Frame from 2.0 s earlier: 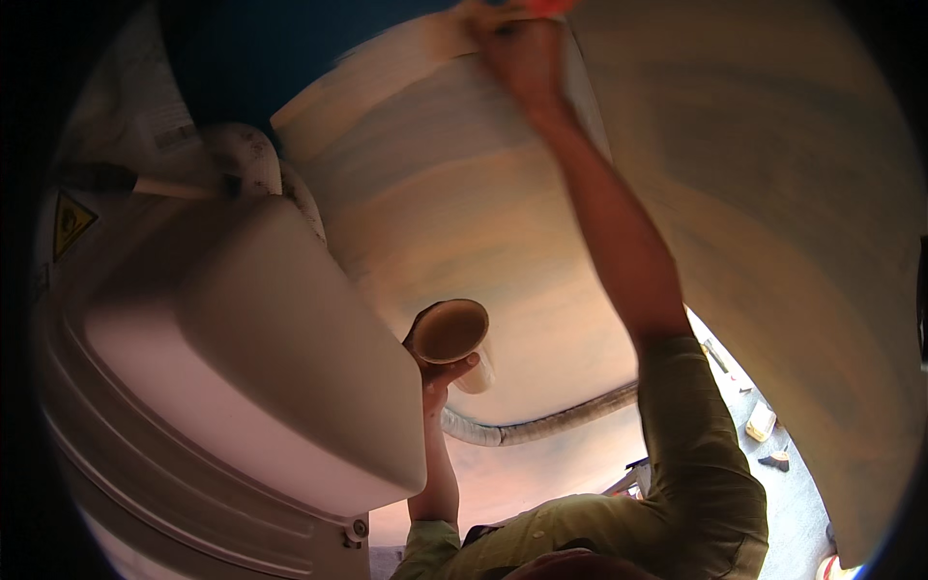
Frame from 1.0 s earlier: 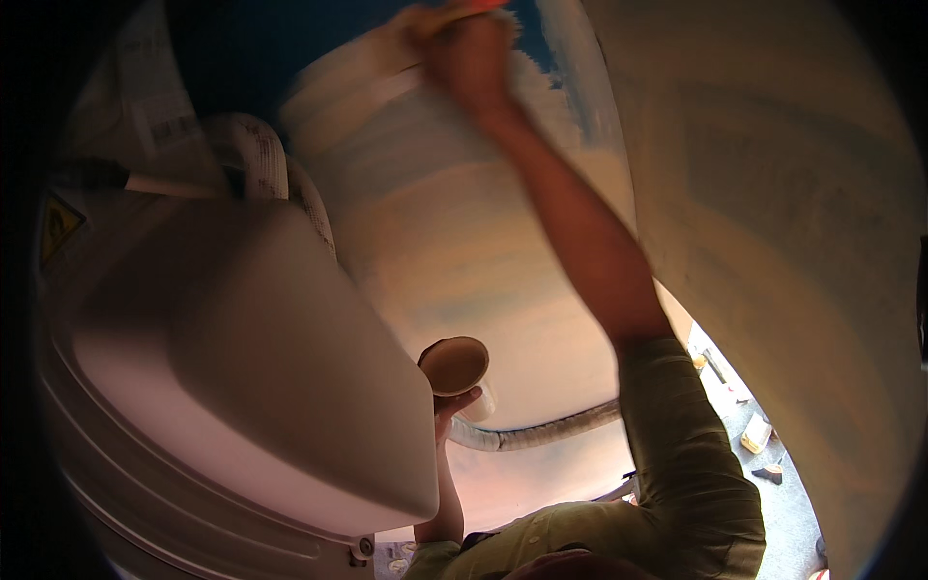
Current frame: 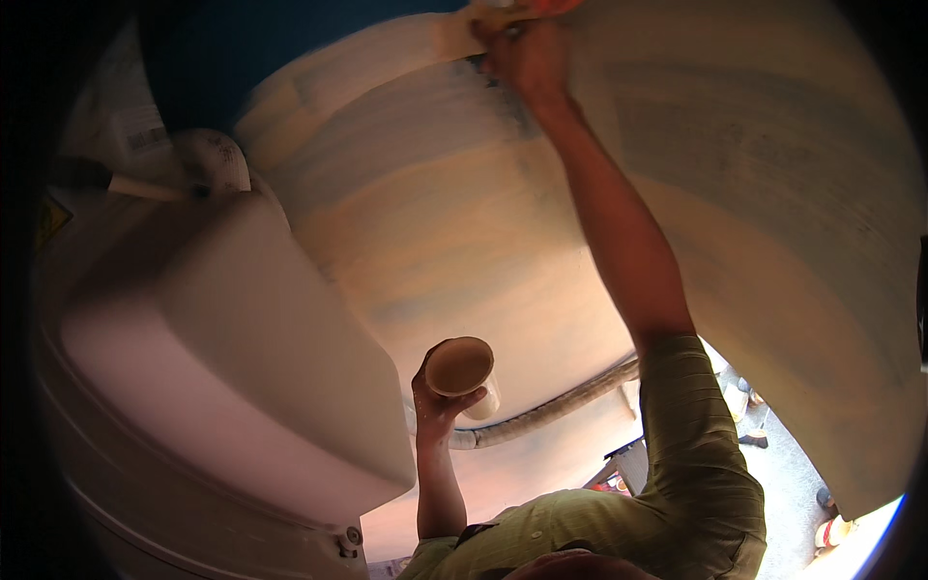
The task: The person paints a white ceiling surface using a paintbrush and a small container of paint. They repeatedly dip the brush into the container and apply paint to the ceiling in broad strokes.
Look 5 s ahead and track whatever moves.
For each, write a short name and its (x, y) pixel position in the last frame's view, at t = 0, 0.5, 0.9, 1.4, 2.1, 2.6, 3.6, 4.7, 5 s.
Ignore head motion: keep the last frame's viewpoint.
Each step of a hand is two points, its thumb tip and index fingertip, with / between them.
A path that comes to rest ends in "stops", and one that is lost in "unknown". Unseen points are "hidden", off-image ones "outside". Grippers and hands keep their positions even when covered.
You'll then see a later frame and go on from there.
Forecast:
wooden paintbrush with red handle tip: (508, 13) (527, 71) (539, 116) (502, 11) (537, 115) (534, 136) (529, 171) (609, 295) (594, 275)
plastic cup of paint: (463, 374) (470, 376) (472, 380) (459, 395) (461, 402) (478, 397) (474, 401) (491, 407) (500, 412)
left hand: (487, 390)/(457, 348) (494, 393)/(466, 349) (495, 397)/(469, 352) (481, 407)/(448, 369) (486, 421)/(453, 376) (498, 421)/(471, 371) (492, 425)/(467, 378) (510, 430)/(487, 382) (518, 433)/(498, 386)
right hand: (479, 16)/(492, 38) outside (519, 127)/(516, 107) (496, 29)/(497, 10) (532, 122)/(525, 99) outside (528, 175)/(524, 138) (596, 289)/(600, 269) (580, 263)/(581, 242)

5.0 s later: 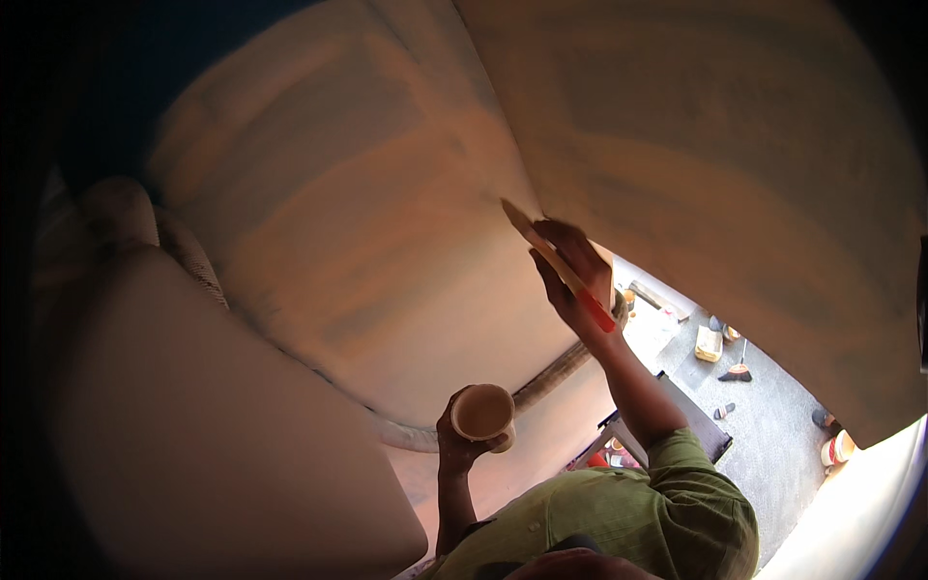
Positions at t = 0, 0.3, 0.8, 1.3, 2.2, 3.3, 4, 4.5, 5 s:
wooden paintbrush with red handle tip: (557, 264) (465, 72) (503, 160) (530, 232) hidden (406, 51) (498, 161) (554, 241) hidden
right hand: (540, 253)/(537, 230) (431, 71)/(433, 43) outside (506, 222)/(510, 208) unknown

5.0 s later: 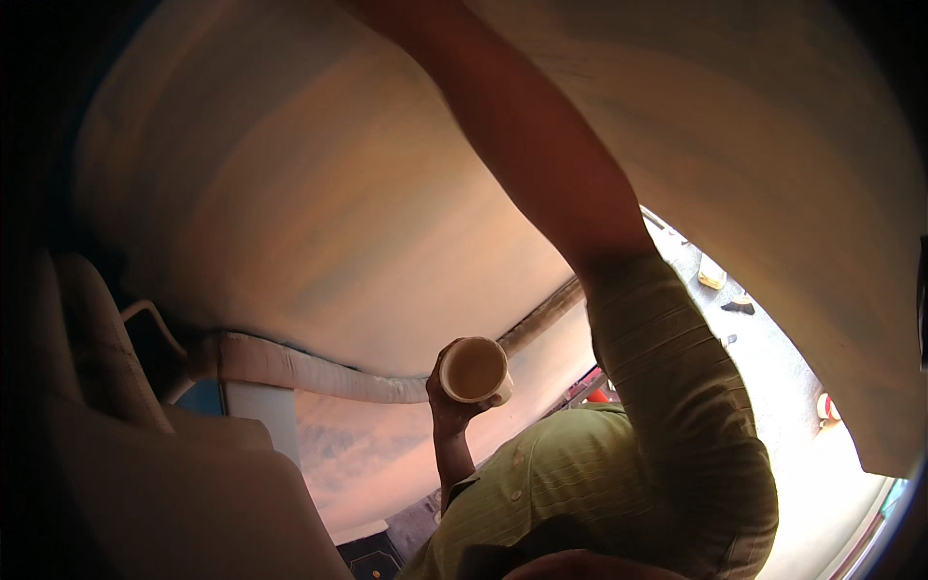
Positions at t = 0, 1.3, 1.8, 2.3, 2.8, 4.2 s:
wooden paintbrush with red handle tip: hidden hidden (576, 277) (608, 290) (589, 270) hidden
plastic cup of paint: (476, 371) (486, 373) (500, 373) (512, 369) (525, 339) (466, 434)
left hand: (503, 397)/(462, 345) (513, 398)/(477, 344) (525, 404)/(487, 345) (541, 388)/(504, 338) (550, 368)/(519, 311) (497, 447)/(441, 408)
right hand: outside outside (556, 279)/(565, 266) (583, 304)/(586, 283) (568, 284)/(562, 275) (96, 186)/(108, 180)

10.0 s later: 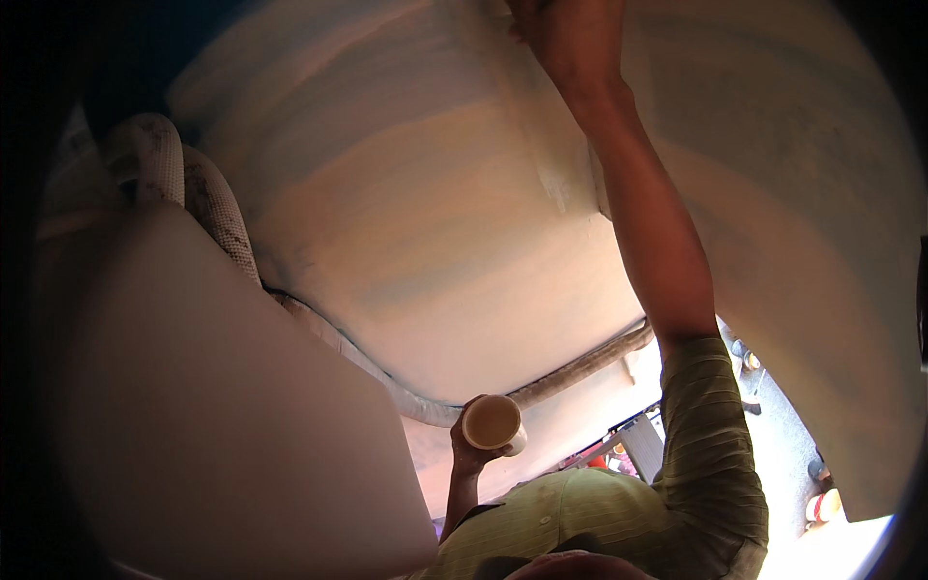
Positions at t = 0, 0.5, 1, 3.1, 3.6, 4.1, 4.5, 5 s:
wooden paintbrush with red handle tip: hidden (183, 60) hidden hidden (233, 105) (609, 78) (612, 342) (538, 389)
plastic cup of paint: hidden hidden (495, 420) hidden hidden hidden (514, 407) (540, 409)
right hand: outside (179, 65)/(196, 69) outside outside (232, 108)/(250, 103) (565, 64)/(570, 60) (580, 372)/(583, 332) (557, 412)/(545, 382)

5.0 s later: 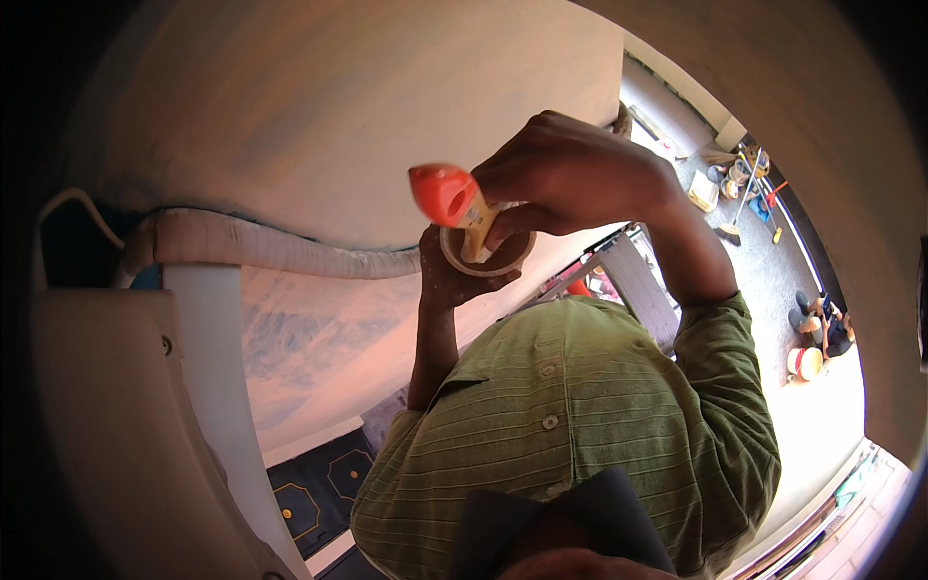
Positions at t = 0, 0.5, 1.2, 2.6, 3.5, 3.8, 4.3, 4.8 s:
wooden paintbrush with red handle tip: (467, 215) (464, 210) (582, 168) (586, 154) (567, 136) (557, 49) hidden hidden
plastic cup of paint: (487, 239) (486, 240) (479, 211) (497, 183) (472, 165) (449, 152) (295, 98) (261, 127)
left hand: (517, 280)/(479, 202) (513, 281)/(476, 200) (512, 243)/(470, 172) (528, 216)/(483, 150) (510, 194)/(464, 131) (482, 172)/(433, 113) (321, 107)/(276, 59) (279, 140)/(245, 89)
right hand: (499, 244)/(475, 205) (494, 238)/(474, 205) (548, 173)/(566, 160) (556, 156)/(562, 151) (536, 136)/(539, 125) (523, 44)/(526, 33) unknown

